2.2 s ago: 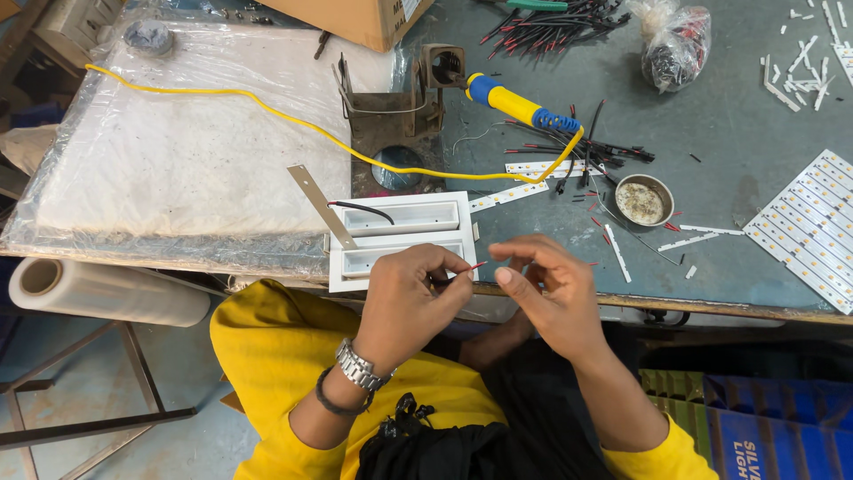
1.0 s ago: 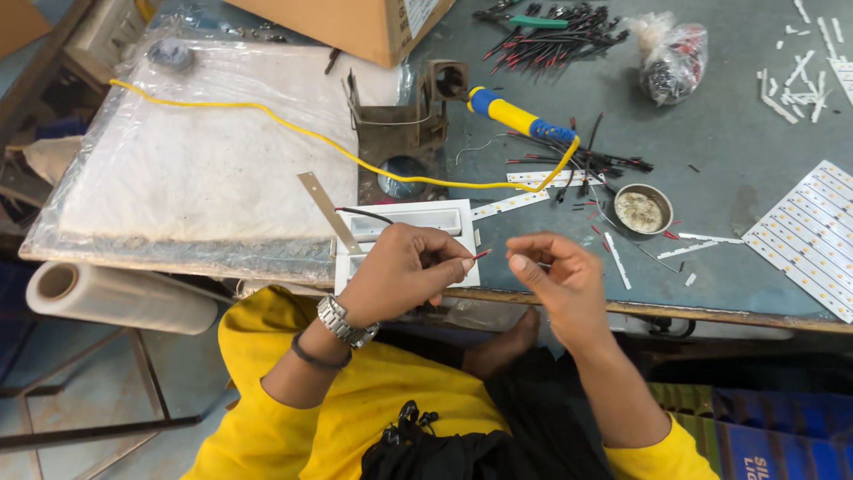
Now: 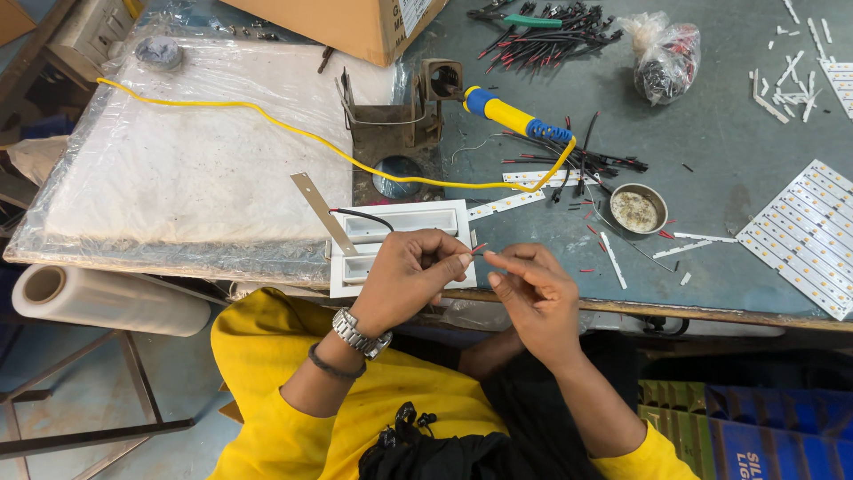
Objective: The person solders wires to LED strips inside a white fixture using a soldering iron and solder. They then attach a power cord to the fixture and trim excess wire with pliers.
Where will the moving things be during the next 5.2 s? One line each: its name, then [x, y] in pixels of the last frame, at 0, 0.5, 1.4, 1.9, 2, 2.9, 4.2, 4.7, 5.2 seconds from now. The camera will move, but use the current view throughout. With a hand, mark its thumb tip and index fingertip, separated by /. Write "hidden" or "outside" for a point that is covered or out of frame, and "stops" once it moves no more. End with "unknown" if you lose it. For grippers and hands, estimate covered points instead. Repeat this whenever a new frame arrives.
red and black wire lead: [475, 251] [475, 253] [479, 261] [489, 263] [492, 266] [495, 279] [492, 301] [491, 293] [489, 284]
left hand: [465, 260]/[469, 262] [474, 241]/[480, 263] [470, 259]/[477, 266] [483, 269]/[486, 265] [483, 271]/[486, 268] [487, 281]/[487, 281] [483, 314]/[477, 319] unknown
right hand: [492, 279]/[489, 255] [502, 263]/[502, 241] [531, 271]/[531, 247] [559, 280]/[560, 255] [538, 286]/[534, 258] [510, 278]/[506, 278] unknown

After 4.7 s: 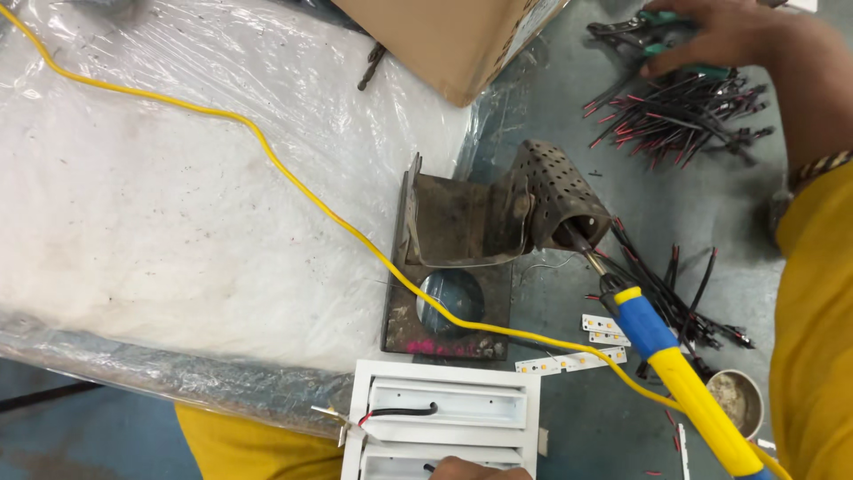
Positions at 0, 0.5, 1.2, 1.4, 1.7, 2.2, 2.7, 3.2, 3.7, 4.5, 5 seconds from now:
red and black wire lead: outside [535, 476] [525, 472] [523, 465] [526, 472] [528, 476] [530, 476] [531, 476] outside outside [550, 479]
green-handled cutting pliers: hidden hidden outside outside outside outside outside outside outside outside [779, 247]

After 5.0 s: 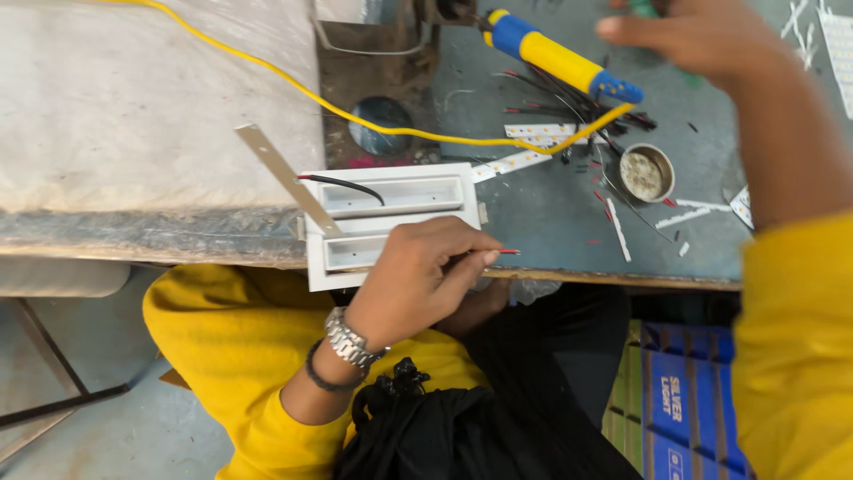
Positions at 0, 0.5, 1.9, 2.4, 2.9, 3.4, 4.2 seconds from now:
red and black wire lead: [504, 252] [504, 257] [470, 253] [472, 259] [453, 262] [449, 256] [461, 270]
green-handled cutting pliers: [642, 8] [537, 20] stops
round metal tin of flux: [645, 173] [645, 173] [540, 270] [517, 280] [513, 279] [537, 277] [510, 277]
left hand: [486, 258]/[493, 247] [489, 261]/[491, 253] [454, 257]/[447, 255] [447, 269]/[447, 256] [431, 271]/[422, 271] [425, 263]/[418, 262] [448, 275]/[428, 278]
right hand: [600, 32]/[616, 17] [621, 51]/[649, 8] [514, 303]/[618, 221] [493, 315]/[585, 226] [489, 316]/[580, 227] [515, 313]/[613, 220] [482, 313]/[586, 238]

